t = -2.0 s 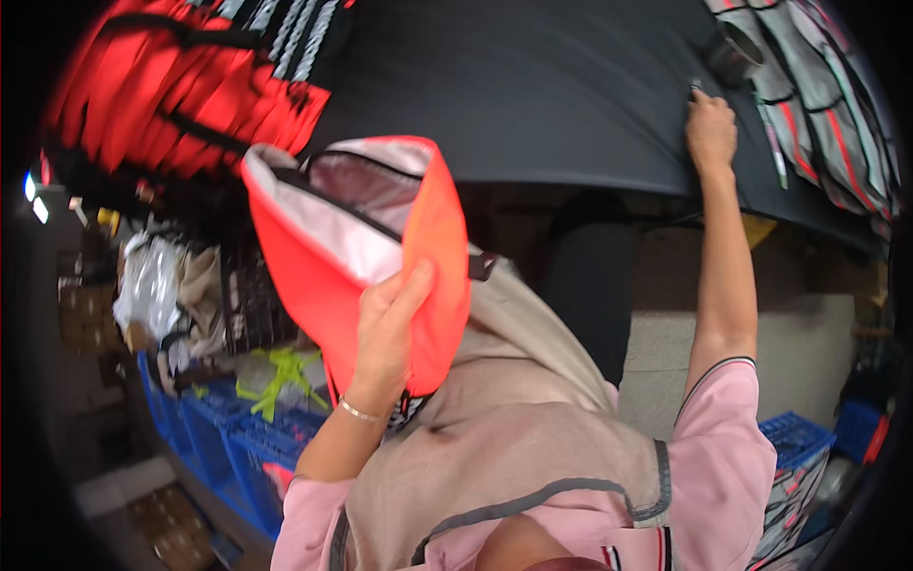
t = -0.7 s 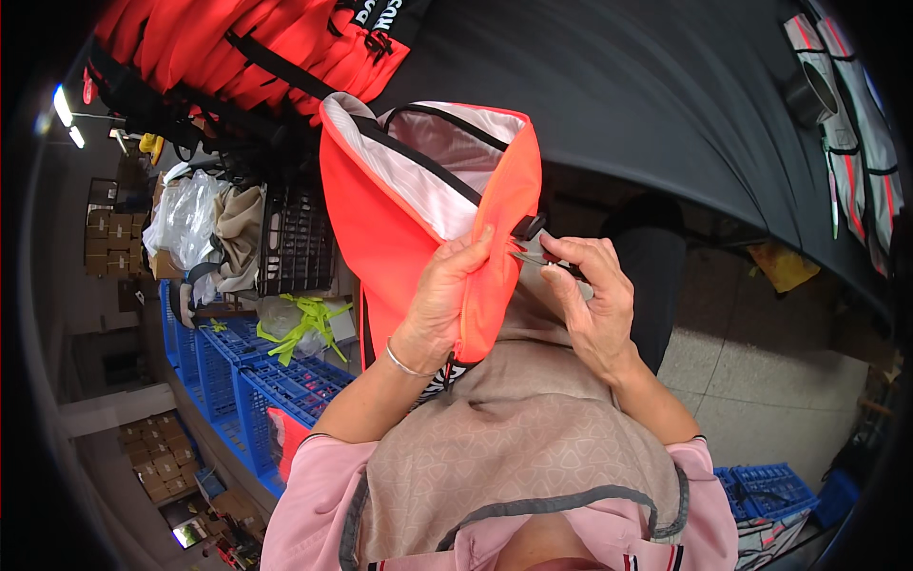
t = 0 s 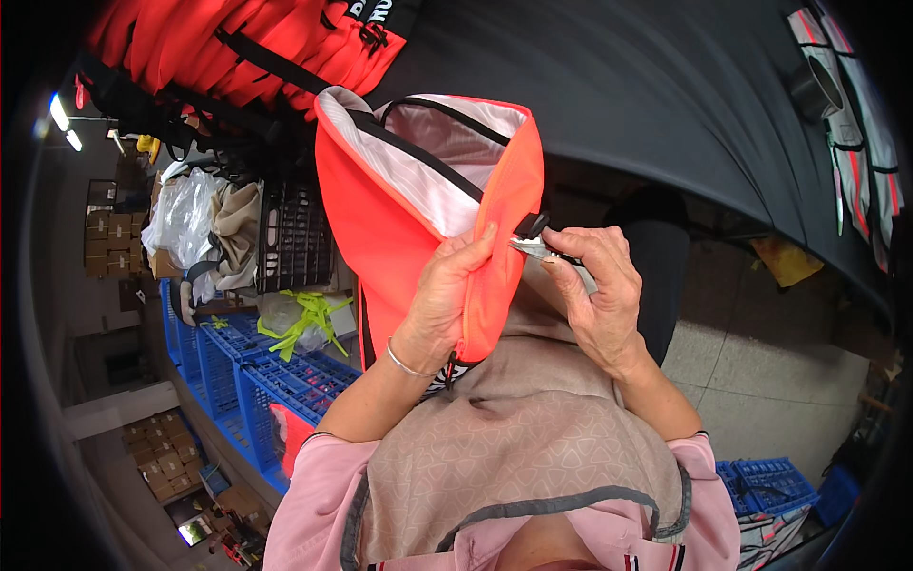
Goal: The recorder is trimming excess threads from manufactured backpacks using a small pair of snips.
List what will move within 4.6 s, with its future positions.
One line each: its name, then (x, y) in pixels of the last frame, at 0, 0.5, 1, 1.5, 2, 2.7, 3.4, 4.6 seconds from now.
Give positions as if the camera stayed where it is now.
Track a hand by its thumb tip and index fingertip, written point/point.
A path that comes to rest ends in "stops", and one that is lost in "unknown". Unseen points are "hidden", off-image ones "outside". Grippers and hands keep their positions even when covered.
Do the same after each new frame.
neon red Rossignol backpack: (421, 233) (420, 235) (438, 231) (465, 243) (462, 282) (445, 283) (501, 247) (532, 211)
small thread snips with orange cord: (549, 253) (570, 255) (786, 127) (793, 143) stops
left hand: (485, 225)/(507, 222) (488, 225)/(513, 220) (508, 227)/(529, 234) (608, 311)/(611, 293) (511, 186)/(519, 143) (368, 177)/(432, 109) (564, 174)/(518, 113) (578, 104)/(601, 74)
right hand: (547, 261)/(553, 238) (560, 267)/(557, 243) (788, 123)/(790, 117) (576, 77)/(580, 101) (469, 177)/(469, 172) (505, 244)/(512, 216) (601, 109)/(630, 90) (644, 135)/(655, 131)

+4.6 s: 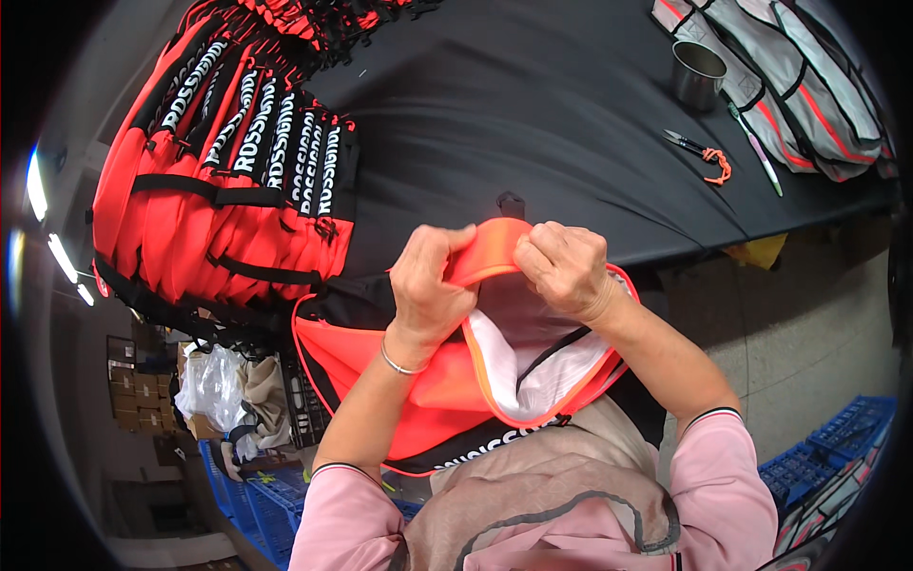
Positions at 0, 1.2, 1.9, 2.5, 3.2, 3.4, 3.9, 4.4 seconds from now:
neon red Rossignol backpack: (456, 357) (450, 359) (480, 345) (483, 277) (453, 288) (454, 291) (467, 309) (461, 309)
left hand: (470, 259)/(468, 234) (429, 288)/(449, 253) (349, 191)/(350, 162) (413, 132)/(404, 133) (498, 546)/outside (473, 537)/outside (526, 235)/(517, 195) (505, 231)/(504, 195)
right hand: (530, 256)/(532, 253) (473, 180)/(504, 204) (591, 286)/(596, 282) (574, 190)/(580, 169) (591, 235)/(593, 224) (592, 249)/(590, 240) (594, 306)/(590, 289) (589, 294)/(549, 280)

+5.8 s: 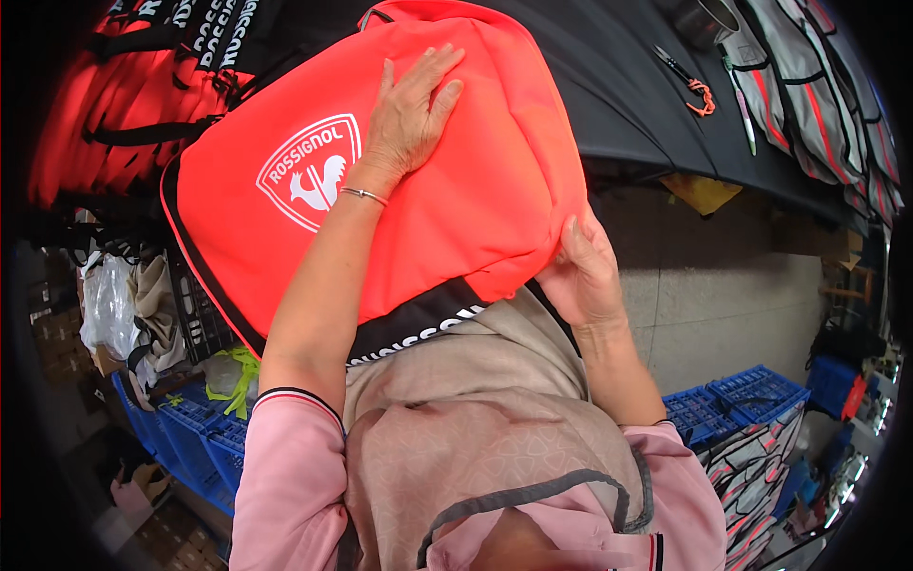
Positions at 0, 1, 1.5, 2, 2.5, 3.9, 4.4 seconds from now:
neon red Rossignol backpack: (385, 183) (398, 169) (398, 170) (392, 178) (402, 198) (366, 233) (403, 218)
left hand: (462, 86)/(459, 53) (452, 92)/(456, 58) (445, 82)/(452, 57) (442, 76)/(449, 57) (454, 116)/(464, 87) (475, 74)/(476, 31) (455, 73)/(460, 72)
right hand: (572, 219)/(540, 175) (566, 189)/(543, 159) (575, 186)/(538, 159) (523, 253)/(530, 196) (539, 342)/(511, 247) (511, 53)/(494, 38) (533, 80)/(519, 63)

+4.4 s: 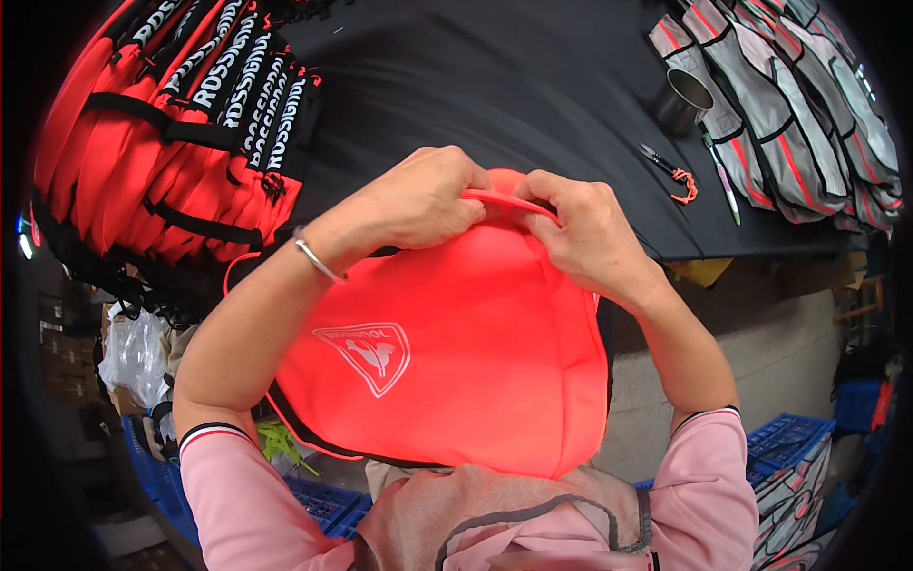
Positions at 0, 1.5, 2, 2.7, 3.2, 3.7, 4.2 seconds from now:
neon red Rossignol backpack: (442, 335) (458, 325) (468, 303) (468, 303) (468, 303) (468, 303) (448, 335)
left hand: (475, 212)/(478, 208) (507, 204)/(495, 208) (183, 475)/(136, 229) (206, 461)/(165, 328) (213, 444)/(184, 361) (260, 358)/(270, 291) (521, 280)/(485, 249)
right hand: (534, 215)/(523, 201) (546, 212)/(547, 204) (608, 288)/(607, 277) (643, 364)/(649, 360) (655, 474)/(692, 465) (647, 236)/(659, 202) (543, 212)/(536, 220)

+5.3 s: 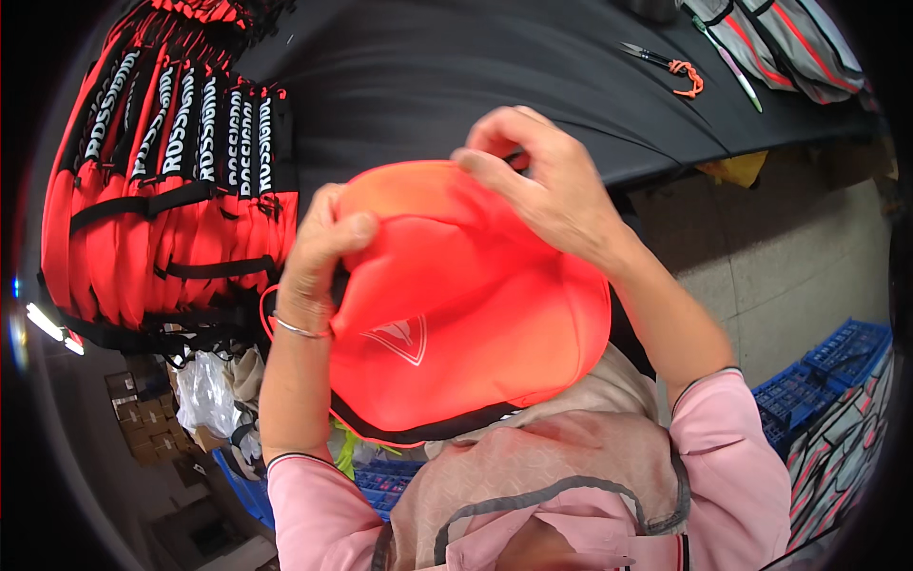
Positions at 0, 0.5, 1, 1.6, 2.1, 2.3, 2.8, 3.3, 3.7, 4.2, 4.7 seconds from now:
neon red Rossignol backpack: (456, 300) (404, 249) (363, 165) (363, 165) (368, 141) (328, 116) (316, 98) (332, 101) (412, 90) (417, 129) (352, 124)
left hand: (371, 221)/(386, 207) (163, 114)/(192, 90) (213, 99)/(215, 83) (419, 258)/(403, 206) (377, 258)/(379, 227) (277, 200)/(251, 196) (293, 210)/(269, 231) (317, 201)/(301, 207) (377, 255)/(348, 235) (400, 273)/(382, 245) (317, 238)/(306, 222)
right hand: (466, 174)/(487, 170) (551, 265)/(506, 240) outside (500, 240)/(495, 215) (478, 256)/(453, 215) (393, 175)/(375, 153) (331, 77)/(302, 78) (344, 72)/(329, 74) (530, 7)/outside (525, 203)/(459, 103) (382, 223)/(363, 201)

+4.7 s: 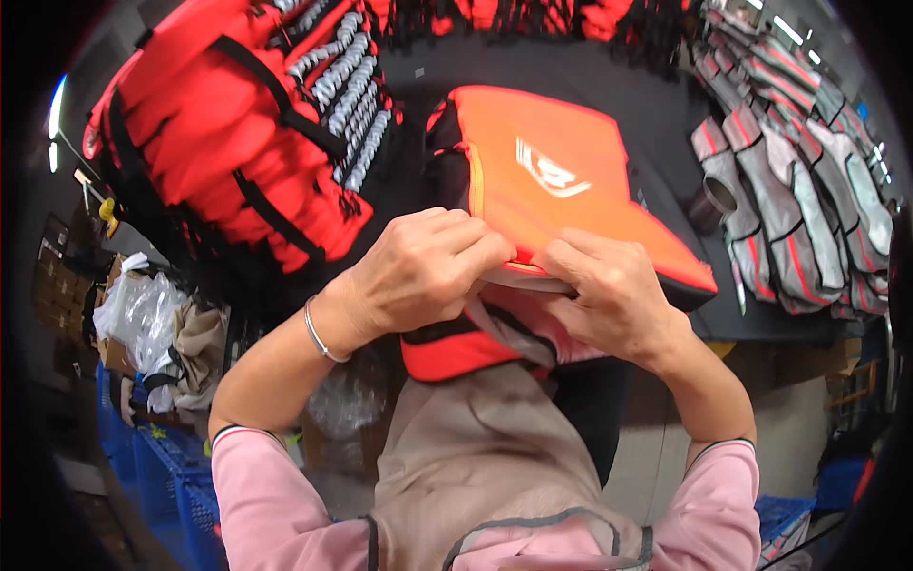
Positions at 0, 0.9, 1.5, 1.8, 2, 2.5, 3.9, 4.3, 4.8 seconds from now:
neon red Rossignol backpack: (542, 214) (517, 216) (515, 216) (511, 217) (512, 217) (518, 216) (540, 185) (503, 234) (510, 276)
left hand: (471, 273)/(488, 258) (456, 160)/(445, 169) (515, 185)/(490, 131) (507, 194)/(484, 150) (506, 196)/(489, 153) (394, 186)/(363, 162) (183, 27)/outside (358, 57)/(362, 66) (385, 108)/(384, 111)
right hand: (543, 294)/(553, 275) (573, 165)/(581, 185) (563, 188)/(564, 183) (556, 206)/(554, 181) (568, 176)/(567, 173) (684, 220)/(690, 178) (811, 181)/(812, 152) (664, 92)/(682, 117) (630, 115)/(629, 126)

